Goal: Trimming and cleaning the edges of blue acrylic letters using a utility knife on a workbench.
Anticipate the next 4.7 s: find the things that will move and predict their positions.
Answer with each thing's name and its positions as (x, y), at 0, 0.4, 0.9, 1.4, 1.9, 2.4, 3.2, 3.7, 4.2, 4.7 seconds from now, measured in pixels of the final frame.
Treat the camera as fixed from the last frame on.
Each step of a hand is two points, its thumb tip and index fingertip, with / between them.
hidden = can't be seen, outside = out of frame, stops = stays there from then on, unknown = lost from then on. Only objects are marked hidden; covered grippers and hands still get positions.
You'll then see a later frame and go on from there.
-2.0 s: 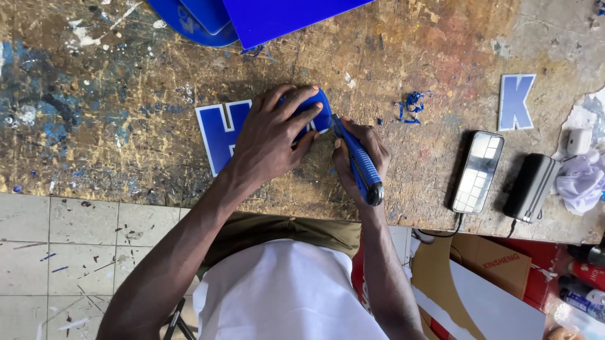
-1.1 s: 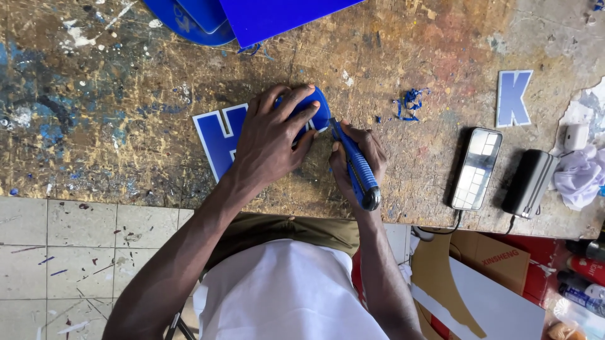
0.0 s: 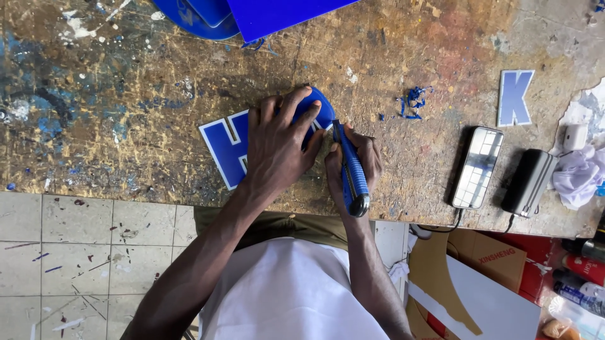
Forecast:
blue utility knife: (351, 170) (351, 173) (384, 169) (351, 174) (349, 173) (367, 157) (376, 161) (356, 169) (340, 171) (341, 170)
left hand: (323, 129)/(316, 106) (323, 128)/(316, 107) (325, 129)/(318, 104) (318, 129)/(326, 123) (318, 129)/(327, 125) (313, 132)/(331, 119) (327, 114)/(328, 114) (314, 96)/(314, 105) (302, 81)/(305, 88) (289, 74)/(296, 78)
right hand: (339, 145)/(344, 131) (339, 147)/(343, 134) (369, 150)/(379, 131) (334, 168)/(335, 146) (337, 165)/(330, 145) (340, 148)/(344, 125) (350, 150)/(362, 128) (328, 160)/(336, 138) (320, 168)/(317, 139) (315, 163)/(319, 135)

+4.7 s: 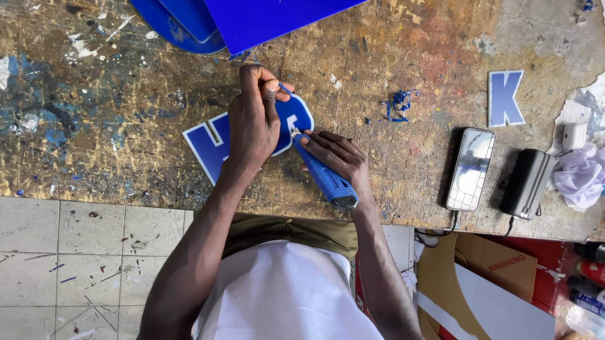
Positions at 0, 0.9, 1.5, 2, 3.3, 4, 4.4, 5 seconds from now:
blue utility knife: (324, 172) (301, 150) (297, 150) (298, 150) (310, 154) stops
blue acrylic letter H: (220, 150) (220, 150) (220, 150) (220, 150) (215, 165) (257, 161) (248, 141) (243, 134)
thin blue film strip: (285, 90) (262, 98) (256, 124) (249, 123) (249, 85) stops
left hand: (269, 81)/(276, 85) (245, 88)/(251, 91) (243, 109)/(248, 110) (273, 117)/(266, 111) (249, 187)/(222, 139) (290, 186)/(270, 139) (283, 154)/(262, 111) (278, 165)/(257, 102)
right hand: (300, 166)/(301, 137) (286, 144)/(290, 115) (286, 143)/(292, 114) (286, 143)/(292, 114) (289, 149)/(303, 113) (288, 149)/(301, 114) stops

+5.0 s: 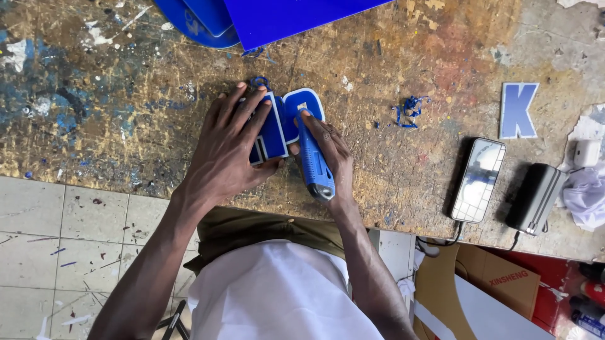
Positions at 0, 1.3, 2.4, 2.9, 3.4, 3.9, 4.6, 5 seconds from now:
blue utility knife: (314, 155) (313, 156) (342, 178) (321, 129) (315, 130) (313, 133) (310, 134) (309, 140)
right hand: (294, 151)/(306, 114) (290, 152)/(303, 116) (319, 171)/(329, 149) (303, 123)/(304, 103) (295, 123)/(299, 104) (294, 125)/(299, 106) (291, 126)/(297, 108) (291, 133)/(296, 114)

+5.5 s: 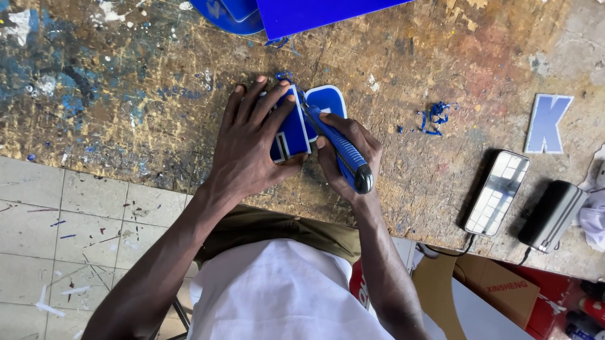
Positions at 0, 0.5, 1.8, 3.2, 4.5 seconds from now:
blue utility knife: (338, 148) (338, 156) (331, 137) (335, 150) (332, 150)
left hand: (308, 161)/(292, 97) (310, 160)/(292, 99) (304, 159)/(291, 99) (290, 171)/(297, 122) (294, 164)/(298, 114)
right hand: (320, 139)/(324, 119) (320, 145)/(322, 127) (311, 127)/(320, 106) (317, 143)/(329, 119) (314, 139)/(325, 119)

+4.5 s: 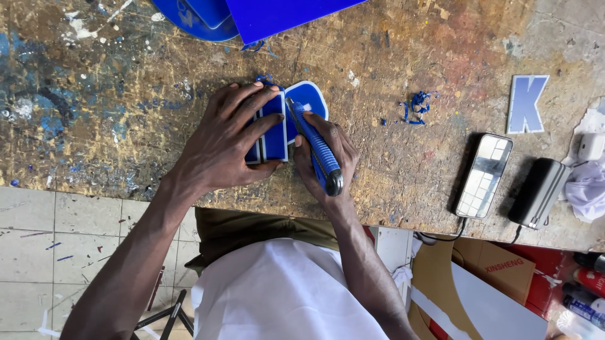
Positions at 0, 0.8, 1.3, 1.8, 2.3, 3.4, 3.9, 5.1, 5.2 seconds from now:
blue utility knife: (318, 147) (318, 146) (315, 149) (313, 153) (317, 163) (335, 160) (330, 136) (310, 132) (310, 131)
blue acrylic letter H: (258, 127) (259, 126) (260, 127) (260, 127) (260, 126) (242, 121) (188, 101) stops
left hand: (282, 164)/(281, 114) (286, 163)/(279, 108) (285, 162)/(280, 110) (286, 162)/(280, 110) (288, 162)/(281, 110) (273, 161)/(258, 100) (282, 103)/(285, 89) (272, 118)/(286, 112) (274, 116)/(287, 112)
right hand: (299, 138)/(307, 117) (297, 138)/(308, 115) (295, 140)/(305, 117) (295, 145)/(305, 120) (297, 155)/(308, 132) (316, 155)/(332, 129) (331, 129)/(324, 107) (290, 140)/(301, 117) (291, 140)/(301, 120)

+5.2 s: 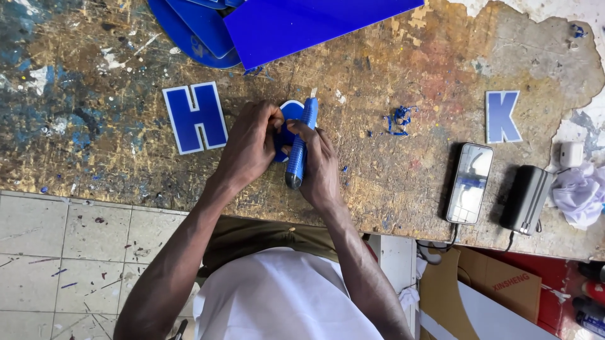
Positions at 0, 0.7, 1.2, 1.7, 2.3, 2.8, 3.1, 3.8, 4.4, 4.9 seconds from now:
blue utility knife: (302, 142) (304, 143) (304, 145) (303, 146) (303, 146) (303, 145) (303, 146) (303, 146) (348, 165) (346, 145)
thin blue film strip: hidden hidden hidden hidden hidden hidden (253, 109) (237, 108) (281, 145) (284, 166)
left hand: (270, 131)/(281, 126) (275, 130)/(283, 132) (273, 139)/(274, 140) (264, 152)/(273, 132) (257, 134)/(267, 127) (270, 141)/(272, 140) (264, 116)/(264, 116) (246, 108)/(245, 106) (300, 147)/(297, 142) (282, 151)/(282, 148)
right hand: (285, 150)/(293, 131) (282, 149)/(296, 130) (282, 149)/(295, 129) (283, 150)/(295, 131) (284, 150)/(295, 133) (283, 150)/(294, 133) (284, 149)/(293, 133) (285, 148)/(295, 133) (329, 169)/(347, 132) (334, 160)/(360, 130)

